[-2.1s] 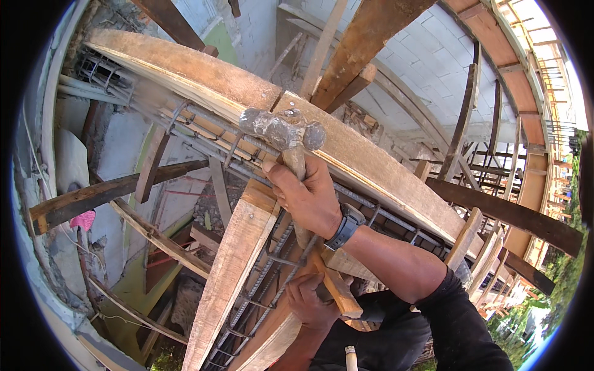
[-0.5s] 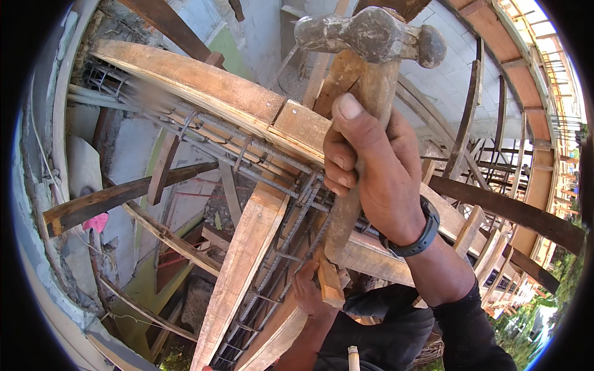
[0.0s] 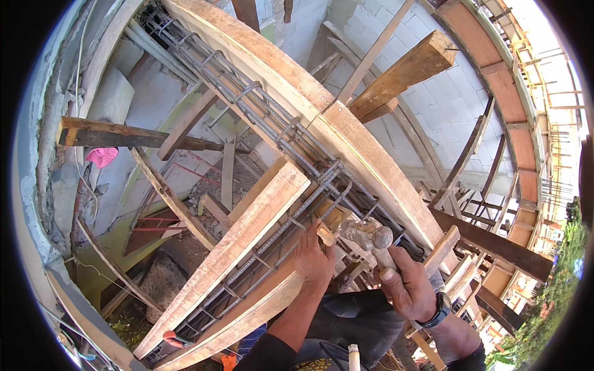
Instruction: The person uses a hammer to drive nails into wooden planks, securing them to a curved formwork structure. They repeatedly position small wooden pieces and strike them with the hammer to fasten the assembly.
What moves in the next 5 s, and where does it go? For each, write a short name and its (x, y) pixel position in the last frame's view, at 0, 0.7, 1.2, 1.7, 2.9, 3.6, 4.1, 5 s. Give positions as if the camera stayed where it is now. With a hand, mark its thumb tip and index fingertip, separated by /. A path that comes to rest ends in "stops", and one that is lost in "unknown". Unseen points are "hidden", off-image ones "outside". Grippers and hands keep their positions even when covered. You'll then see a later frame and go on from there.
ball-peen hammer with wooden handle: (381, 255) (375, 261) (360, 267) (379, 284) (377, 305) (382, 299) (364, 304) (387, 291)
left hand: (331, 239)/(318, 221) (335, 238)/(321, 219) (337, 239)/(322, 220) (341, 247)/(326, 226) (338, 252)/(329, 230) (337, 266)/(322, 228) (331, 268)/(321, 230) (337, 272)/(323, 235)
right hand: (382, 273)/(378, 252) (365, 277)/(371, 257) (359, 281)/(362, 264) (372, 296)/(379, 278) (367, 307)/(367, 306) (373, 308)/(370, 306) (352, 315)/(358, 304) (373, 302)/(388, 278)

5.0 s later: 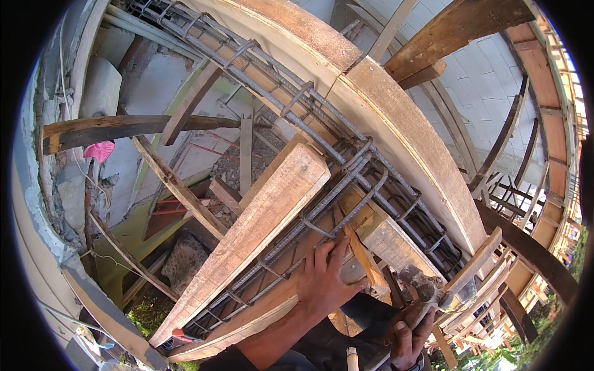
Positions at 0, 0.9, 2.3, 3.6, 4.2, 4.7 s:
ball-peen hammer with wooden handle: (418, 311) (409, 295) (435, 257) (408, 161) (406, 134) (508, 240)
left hand: (361, 282)/(346, 239) (361, 287)/(338, 239) (370, 273)/(349, 235) (378, 280)/(361, 245) (371, 279)/(354, 242) (366, 272)/(344, 238)
right hand: (399, 324)/(421, 294) (397, 300)/(399, 281) (436, 279)/(438, 257) (415, 150)/(400, 160) (397, 137)/(378, 150) (497, 240)/(483, 238)

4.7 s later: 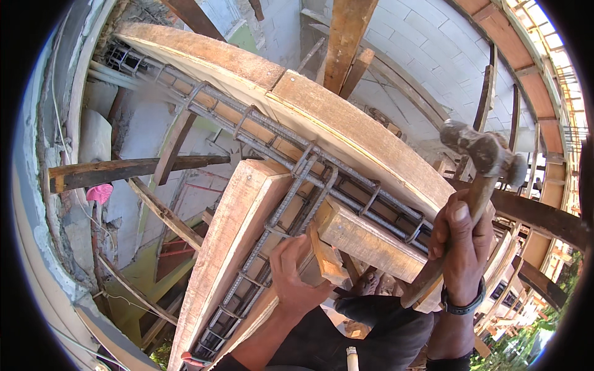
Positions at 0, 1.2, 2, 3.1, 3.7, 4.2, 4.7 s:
ball-peen hammer with wooden handle: (476, 199) (407, 244) (402, 244) (400, 240) (402, 244) (407, 242) (401, 244)
short flat wooden stick: (325, 257) (288, 234) (307, 253) (281, 234) (316, 259) (286, 231) (313, 257)
left hand: (340, 270)/(305, 238) (266, 219)/(274, 265) (292, 243)/(291, 280) (243, 213)/(266, 255) (303, 257)/(303, 284) (251, 198)/(278, 252) (286, 247)/(292, 289)
right hand: (457, 202)/(447, 207) (387, 252)/(399, 240) (388, 253)/(401, 239) (390, 247)/(400, 237) (387, 252)/(397, 246) (392, 248)/(400, 246) (389, 252)/(401, 241)

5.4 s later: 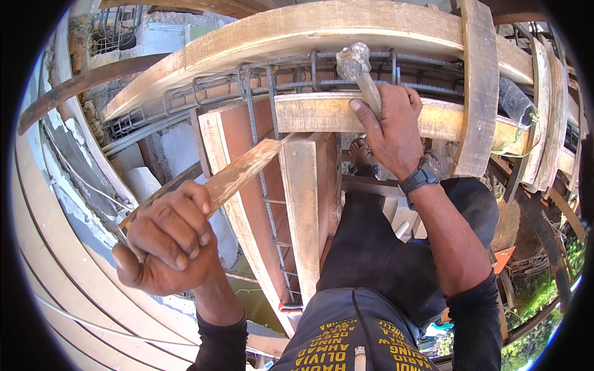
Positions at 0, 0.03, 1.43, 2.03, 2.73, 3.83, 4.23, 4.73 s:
ball-peen hammer with wooden handle: (368, 91) (367, 88) (371, 94) (359, 88) (348, 87) (354, 91) (356, 97) (352, 92)
short flat wooden stick: (226, 182) (241, 179) (259, 149) (256, 157) (250, 154) (217, 158) (221, 160) (221, 165)
left hand: (110, 239)/(179, 264) (124, 225)/(194, 250) (193, 138)/(224, 185) (189, 161)/(227, 203) (179, 152)/(216, 197) (94, 178)/(152, 217) (123, 182)/(185, 195) (285, 115)/(290, 86)
right hand: (354, 105)/(370, 97) (353, 105)/(369, 99) (357, 102)/(376, 101) (351, 114)/(369, 100) (352, 110)/(363, 96) (363, 115)/(369, 96) (363, 116)/(368, 98) (361, 109)/(366, 90)

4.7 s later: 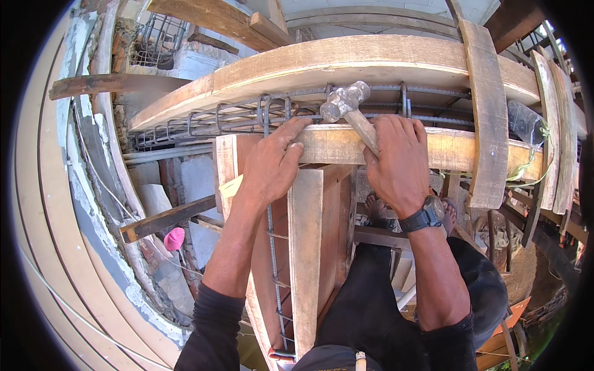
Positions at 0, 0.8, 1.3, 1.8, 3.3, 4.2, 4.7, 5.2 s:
ball-peen hammer with wooden handle: (362, 127) (365, 124) (365, 134) (369, 133) (372, 138) (518, 285) (498, 301) (493, 281)
short flat wooden stick: (232, 187) (232, 187) (232, 187) (195, 143) (225, 118) stops
left hand: (296, 146)/(304, 121) (304, 195)/(297, 119) (308, 199)/(299, 126) (299, 132)/(267, 129) (292, 177)/(281, 158) (335, 205)/(291, 170) (472, 199)/(477, 166) (334, 226)/(297, 188)
right hand: (371, 145)/(376, 124) (370, 144)/(378, 130) (371, 154)/(378, 134) (373, 150)/(375, 128) (376, 159)/(378, 134) (509, 297)/(517, 295) (491, 304)/(496, 306) (488, 280)/(492, 282)

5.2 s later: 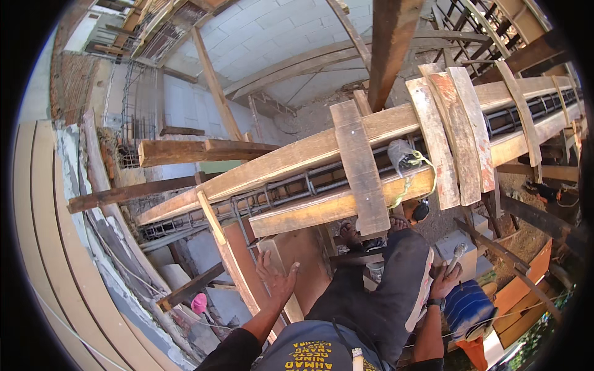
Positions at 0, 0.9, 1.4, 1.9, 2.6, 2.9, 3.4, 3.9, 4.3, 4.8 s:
ball-peen hammer with wooden handle: (453, 262) (471, 241) (467, 249) (470, 251) (473, 257) (473, 254) (470, 256) (449, 262) (338, 202) (318, 172)
left hand: (297, 267)/(266, 252) (246, 227)/(256, 215) (245, 226)/(248, 215) (235, 228)/(235, 220) (235, 229)/(240, 219) (237, 229)/(243, 220) (235, 227)/(241, 221) (243, 228)/(248, 224) (253, 224)/(257, 219) (248, 225)/(261, 214)
right hand: (445, 264)/(454, 263) (455, 251)/(461, 249) (456, 252)/(461, 252) (459, 252)/(462, 253) (458, 254)/(459, 255) (457, 252)/(457, 254) (461, 256)/(458, 257) (441, 264)/(449, 260) (341, 217)/(346, 199) (312, 182)/(323, 165)

